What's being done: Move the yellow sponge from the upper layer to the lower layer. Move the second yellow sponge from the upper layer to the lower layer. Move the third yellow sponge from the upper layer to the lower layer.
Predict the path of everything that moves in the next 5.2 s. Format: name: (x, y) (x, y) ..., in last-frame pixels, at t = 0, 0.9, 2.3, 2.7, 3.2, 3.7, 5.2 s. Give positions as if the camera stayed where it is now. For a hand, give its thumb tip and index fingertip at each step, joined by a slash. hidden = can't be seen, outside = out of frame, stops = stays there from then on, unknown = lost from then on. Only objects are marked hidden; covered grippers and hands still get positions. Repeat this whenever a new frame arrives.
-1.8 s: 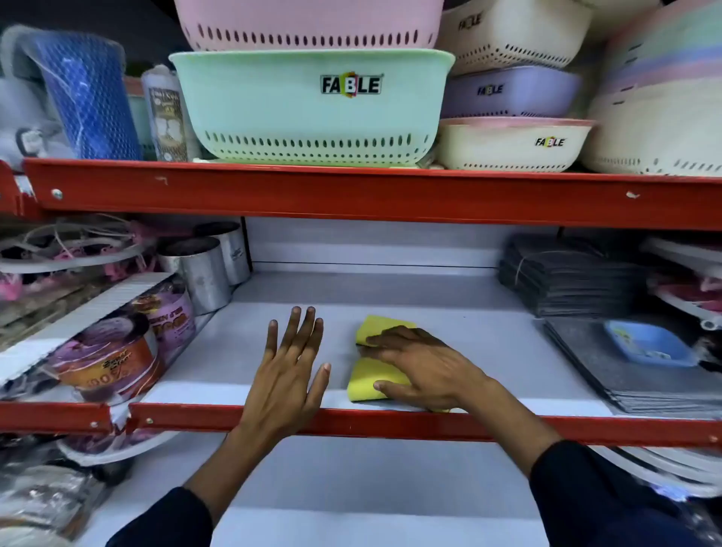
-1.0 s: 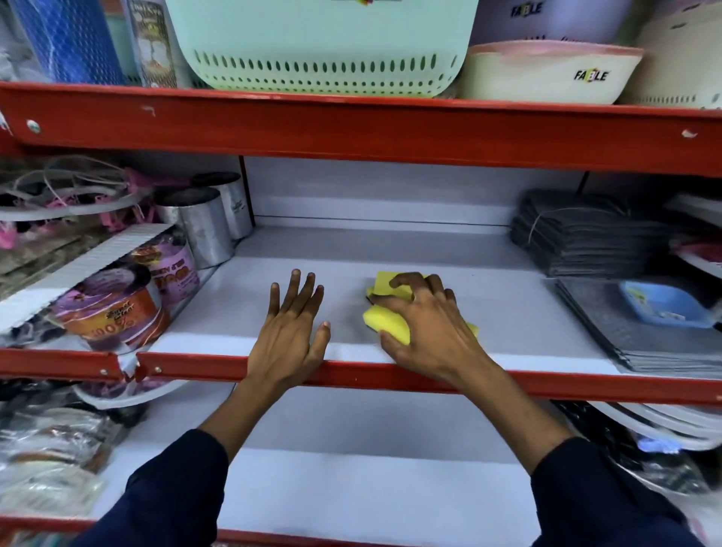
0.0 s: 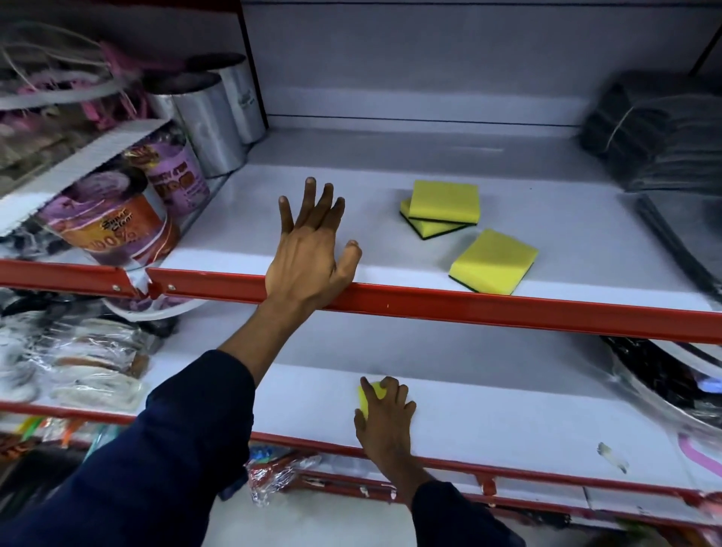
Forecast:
yellow sponge: (372, 398) (379, 412) stops
yellow sponge: (493, 263) (493, 263) (439, 403) (412, 414) (419, 423) stops
yellow sponge: (444, 202) (444, 202) (444, 202) (444, 202) (444, 202) (444, 202) (488, 413)
right hand: (356, 412)/(365, 380) (440, 240)/(483, 192) (417, 435)/(418, 380) (393, 447)/(399, 389) (398, 401)/(397, 353) (413, 221)/(447, 163) (491, 451)/(460, 392)

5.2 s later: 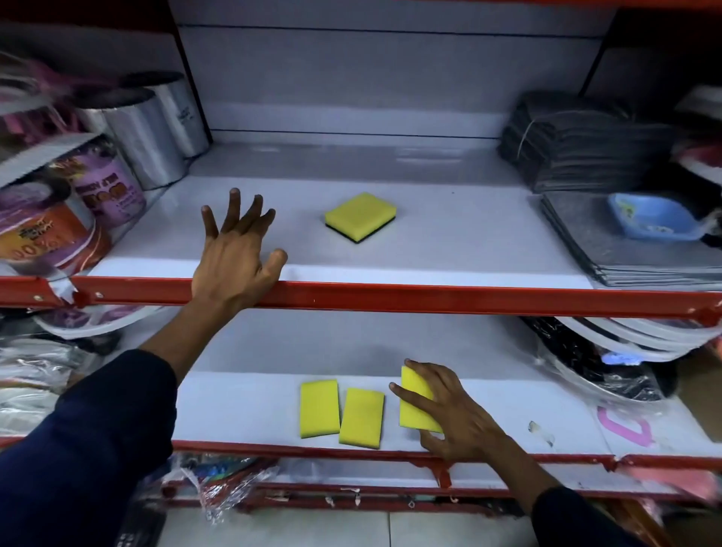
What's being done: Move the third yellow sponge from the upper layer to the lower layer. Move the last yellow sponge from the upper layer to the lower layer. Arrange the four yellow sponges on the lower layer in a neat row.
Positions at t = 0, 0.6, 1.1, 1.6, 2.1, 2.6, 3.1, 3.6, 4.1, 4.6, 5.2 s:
yellow sponge: (421, 399) (410, 412) (412, 410) (412, 410) (412, 410) (412, 410) (412, 410) (412, 410) (412, 410) (418, 412) (415, 425)
yellow sponge: (360, 217) (360, 217) (360, 217) (360, 217) (368, 223) (438, 375) (457, 404) (453, 411) (456, 412) (454, 411) (450, 424)
left hand: (278, 249)/(269, 211) (277, 248)/(269, 211) (279, 250)/(270, 210) (279, 250)/(271, 208) (278, 251)/(271, 208) (279, 250)/(271, 211) (279, 250)/(271, 213) (300, 268)/(289, 233) (419, 411)/(423, 381) (413, 420)/(420, 390) (418, 437)/(418, 403)
right hand: (424, 434)/(394, 381) (404, 431)/(389, 380) (370, 316)/(366, 260) (326, 224)/(344, 179) (356, 252)/(360, 187) (438, 415)/(413, 346) (450, 432)/(452, 371) (452, 426)/(455, 374) (458, 408)/(456, 383) (456, 416)/(454, 382) (449, 430)/(445, 400)

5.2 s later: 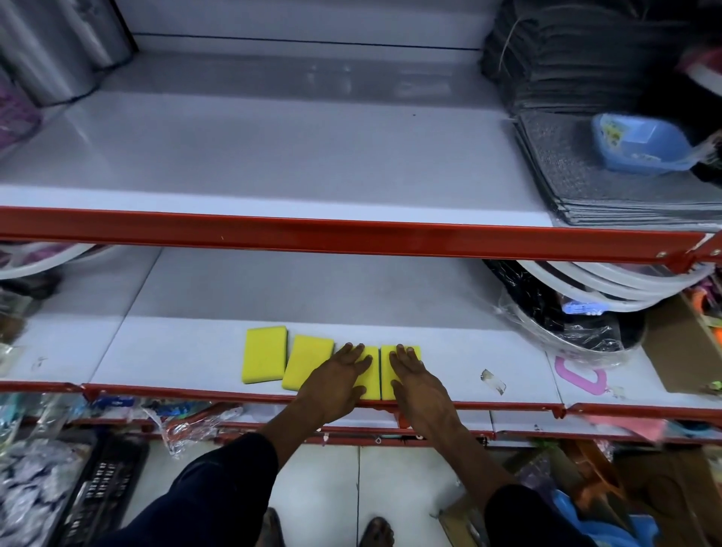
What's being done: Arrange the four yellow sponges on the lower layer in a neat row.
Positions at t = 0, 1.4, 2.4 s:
yellow sponge: (265, 354) (265, 354) (282, 367)
yellow sponge: (307, 362) (321, 369) (319, 369)
left hand: (364, 384)/(368, 351) (318, 381)/(323, 350) (278, 381)/(283, 351)
right hand: (396, 378)/(395, 348) (374, 383)/(369, 357) (366, 385)/(371, 355)

